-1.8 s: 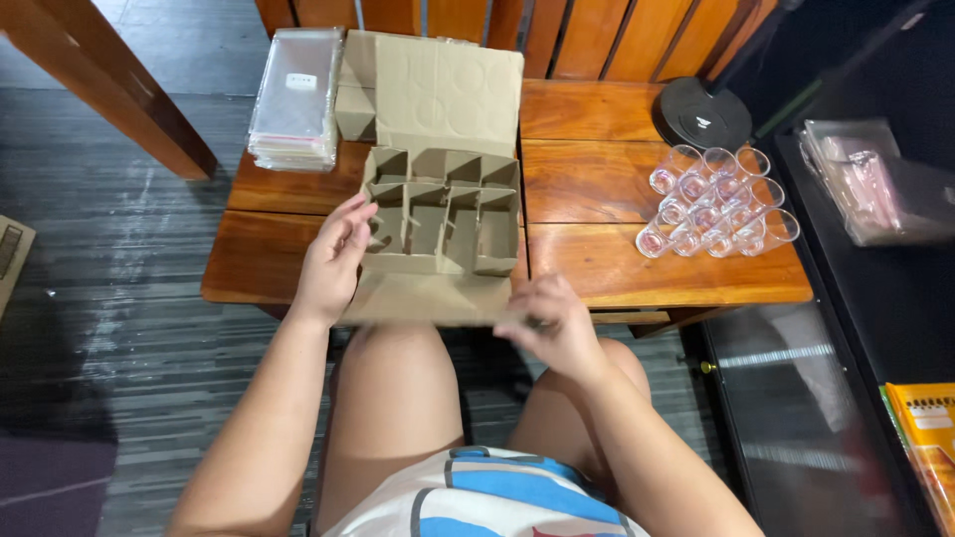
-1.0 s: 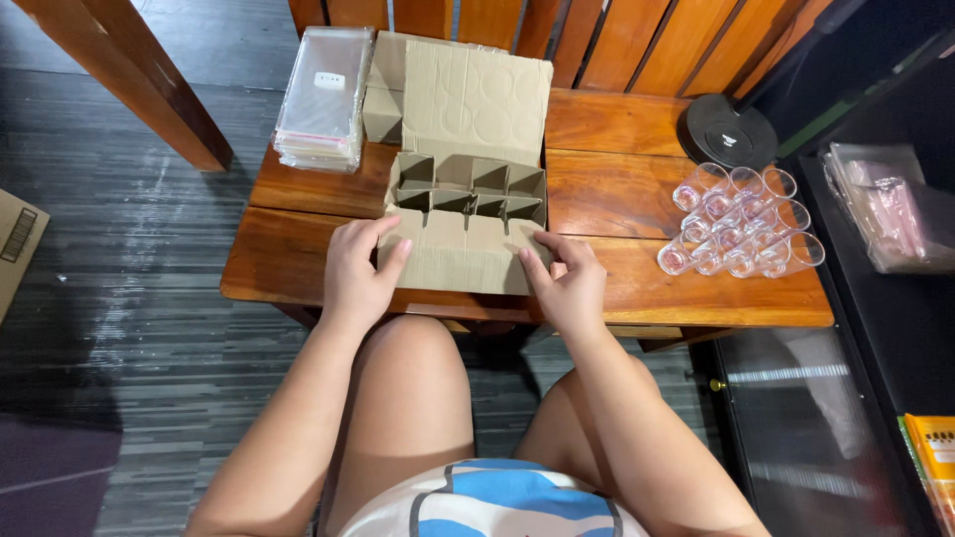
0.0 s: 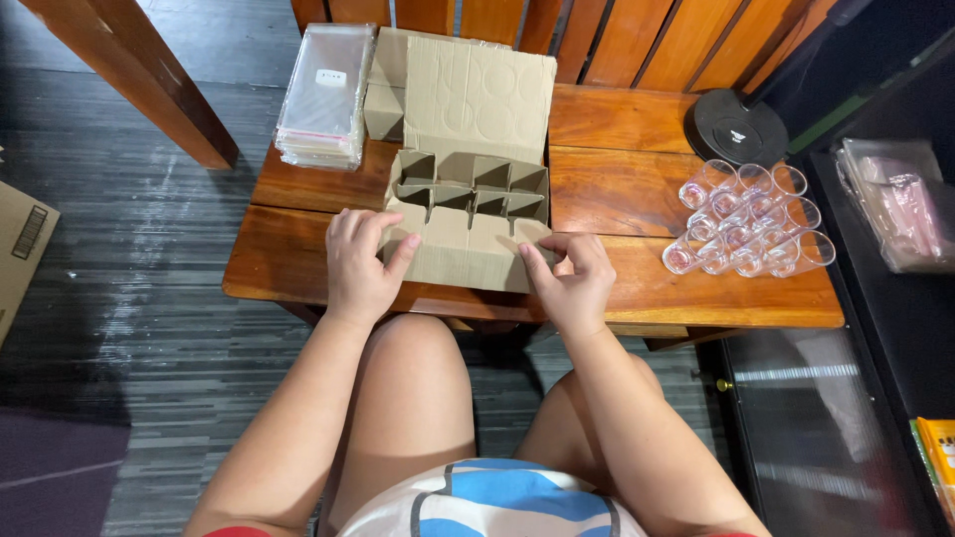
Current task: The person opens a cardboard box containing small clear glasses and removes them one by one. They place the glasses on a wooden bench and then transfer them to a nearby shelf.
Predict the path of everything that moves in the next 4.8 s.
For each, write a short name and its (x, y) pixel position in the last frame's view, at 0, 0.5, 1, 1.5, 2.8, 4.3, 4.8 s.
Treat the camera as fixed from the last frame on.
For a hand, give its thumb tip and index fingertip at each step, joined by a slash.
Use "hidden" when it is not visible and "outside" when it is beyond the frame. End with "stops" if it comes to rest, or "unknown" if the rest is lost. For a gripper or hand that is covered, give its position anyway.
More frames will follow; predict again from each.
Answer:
left hand: (418, 237)/(398, 222) (427, 234)/(410, 221) (481, 226)/(464, 219) (477, 223)/(451, 231) (404, 114)/(407, 127) (425, 206)/(414, 200) (420, 212)/(406, 213)
right hand: (522, 246)/(542, 242) (529, 253)/(548, 255) (515, 255)/(540, 233) (510, 230)/(518, 237) (575, 137)/(564, 135) (539, 219)/(557, 205) (537, 221)/(550, 218)

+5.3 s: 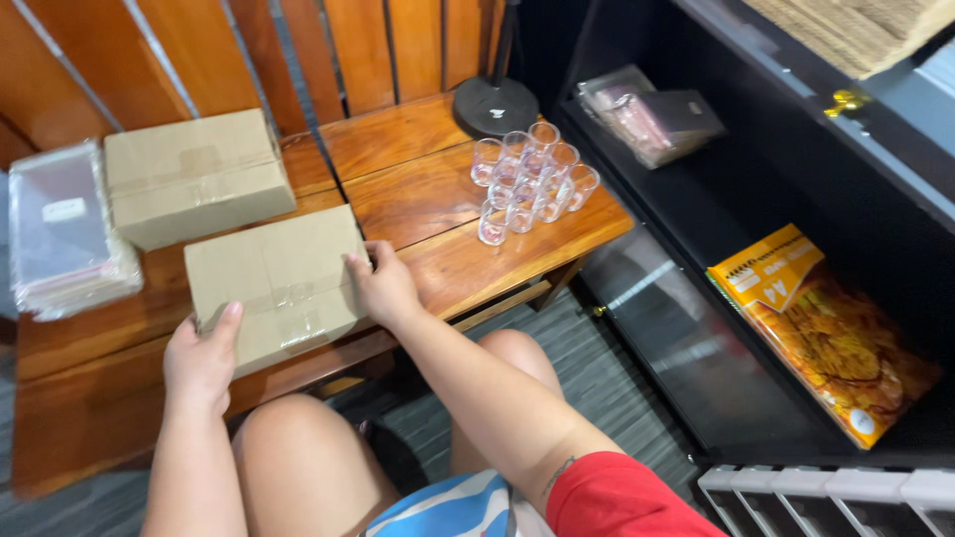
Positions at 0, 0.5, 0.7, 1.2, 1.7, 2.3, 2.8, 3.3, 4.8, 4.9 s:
cardboard box with dividers: (278, 288) (277, 286) (276, 288) (286, 291) (280, 291) (284, 284) (288, 279) (292, 290) (295, 252) (297, 226)
left hand: (236, 305)/(228, 306) (233, 300)/(215, 306) (229, 300)/(217, 301) (235, 300)/(212, 298) (226, 302)/(201, 297) (219, 310)/(202, 284) unknown
right hand: (351, 255)/(361, 251) (345, 253)/(362, 248) (346, 270)/(356, 254) (368, 322)/(355, 271) (370, 314)/(349, 273) (376, 313)/(360, 273) (376, 316)/(366, 273) (377, 323)/(368, 277) (407, 292)/(428, 236) (438, 309)/(462, 244)

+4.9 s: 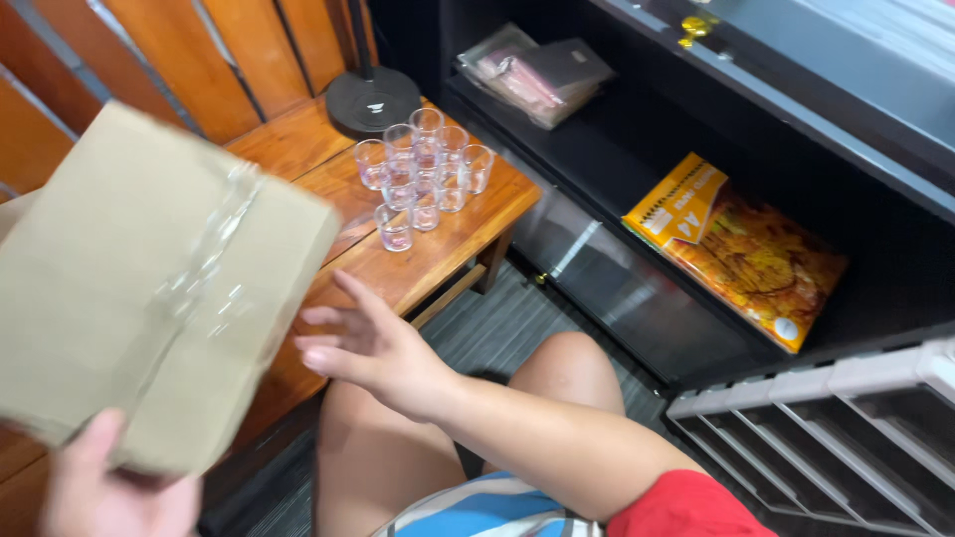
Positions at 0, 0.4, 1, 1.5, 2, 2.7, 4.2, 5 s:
cardboard box with dividers: (161, 291) (452, 193) (577, 220) (610, 149) (601, 143) (606, 140) (614, 150) (614, 150)
left hand: (45, 390)/(12, 371) (438, 263)/(368, 239) (555, 241)/(499, 235) (588, 161)/(540, 164) (579, 148)/(545, 162) (585, 146)/(560, 171) (366, 252)/(353, 236) (388, 252)/(369, 228)
right hand: (317, 358)/(340, 272) (476, 341)/(511, 269) (598, 291)/(618, 274) (625, 200)/(635, 206) (614, 181)/(617, 191) (616, 178)/(627, 184) (398, 259)/(418, 235) (381, 258)/(399, 229)

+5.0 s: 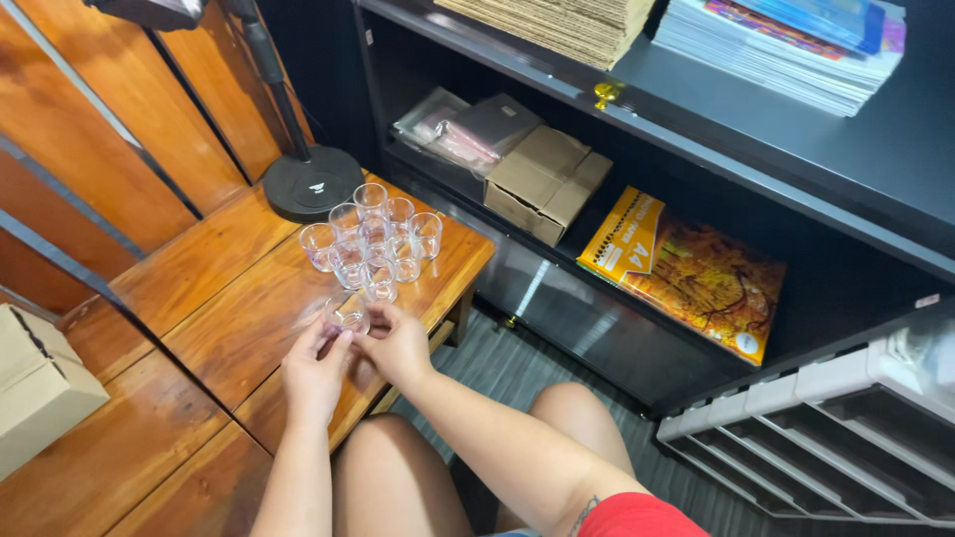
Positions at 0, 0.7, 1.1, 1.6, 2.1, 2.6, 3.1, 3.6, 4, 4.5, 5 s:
small clear shot glass: (349, 315) (412, 274) (629, 99) (674, 29) (673, 32) (670, 30) stops
left hand: (352, 331)/(329, 309) (416, 293)/(385, 274) (610, 158)/(604, 94) (667, 72)/(669, 29) (678, 72)/(665, 24) (673, 72)/(656, 28) (609, 150)/(607, 86) (417, 298)/(394, 262) (372, 315)/(350, 292) (374, 312)/(355, 283) (378, 316)/(354, 285)
right hand: (346, 338)/(361, 304) (417, 295)/(436, 257) (622, 131)/(658, 101) (671, 48)/(700, 28) (667, 51)/(693, 33) (663, 50)/(691, 32) (606, 108)/(612, 84) (398, 276)/(394, 263) (396, 310)/(406, 289) (378, 303)/(397, 277) (378, 305)/(394, 277)

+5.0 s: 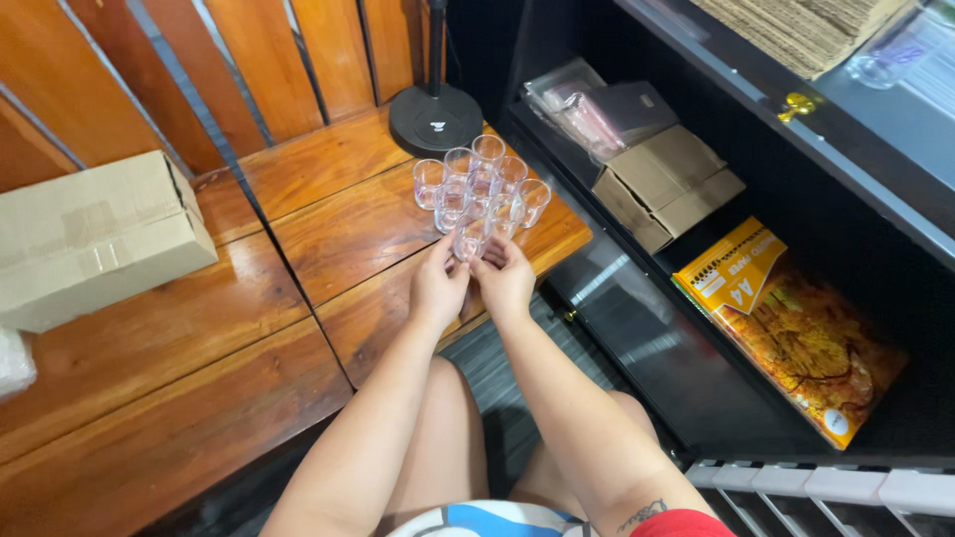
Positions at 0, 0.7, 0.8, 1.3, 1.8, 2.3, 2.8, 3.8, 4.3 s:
small clear shot glass: (472, 239) (628, 199) (700, 168) (904, 66) (887, 68) stops
left hand: (465, 268)/(451, 231) (619, 246)/(613, 194) (689, 216)/(686, 162) (872, 121)/(887, 61) (870, 120)/(873, 60) (870, 127)/(873, 60) (868, 130)/(873, 63) (441, 252)/(439, 239) (440, 238)/(431, 213)
right hand: (467, 257)/(489, 236) (613, 231)/(650, 204) (683, 201)/(725, 178) (900, 93)/(954, 77) (882, 90)/(929, 74) (875, 92)/(925, 75) (870, 115)/(942, 81) (491, 249)/(498, 237) (447, 250)/(478, 220)

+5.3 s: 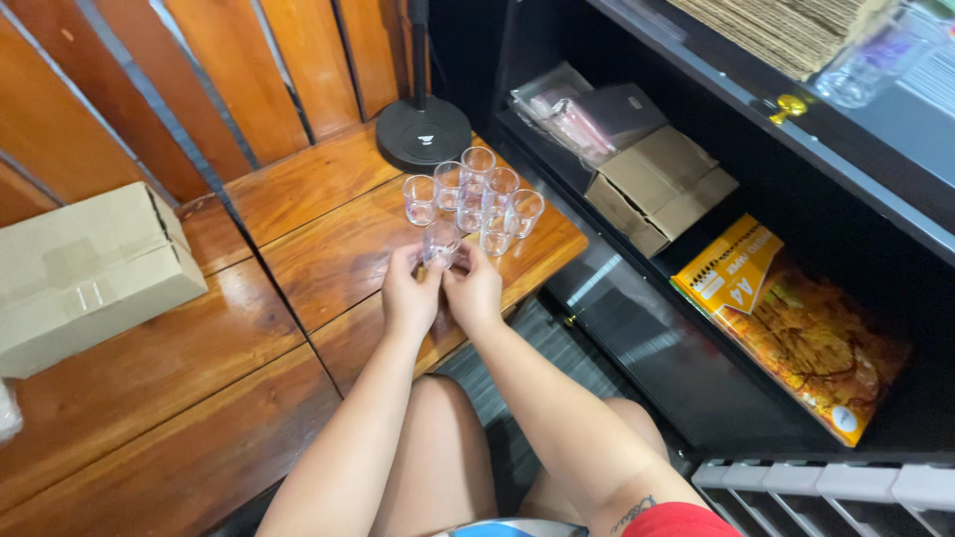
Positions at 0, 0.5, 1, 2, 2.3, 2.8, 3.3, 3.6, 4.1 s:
small clear shot glass: (440, 243) (513, 257) (925, 140) outside outside outside (949, 77) stops
left hand: (443, 261)/(423, 245) (517, 286)/(493, 267) (917, 200)/(905, 134) (942, 137)/(952, 79) (935, 143)/outside (942, 142)/outside outside (782, 268)/(798, 195) (539, 291)/(530, 255)
right hand: (442, 269)/(455, 238) (505, 284)/(529, 258) (886, 172)/outside (933, 105)/outside (936, 102)/outside (954, 101)/outside outside (804, 211)/(805, 188) (534, 265)/(532, 252)

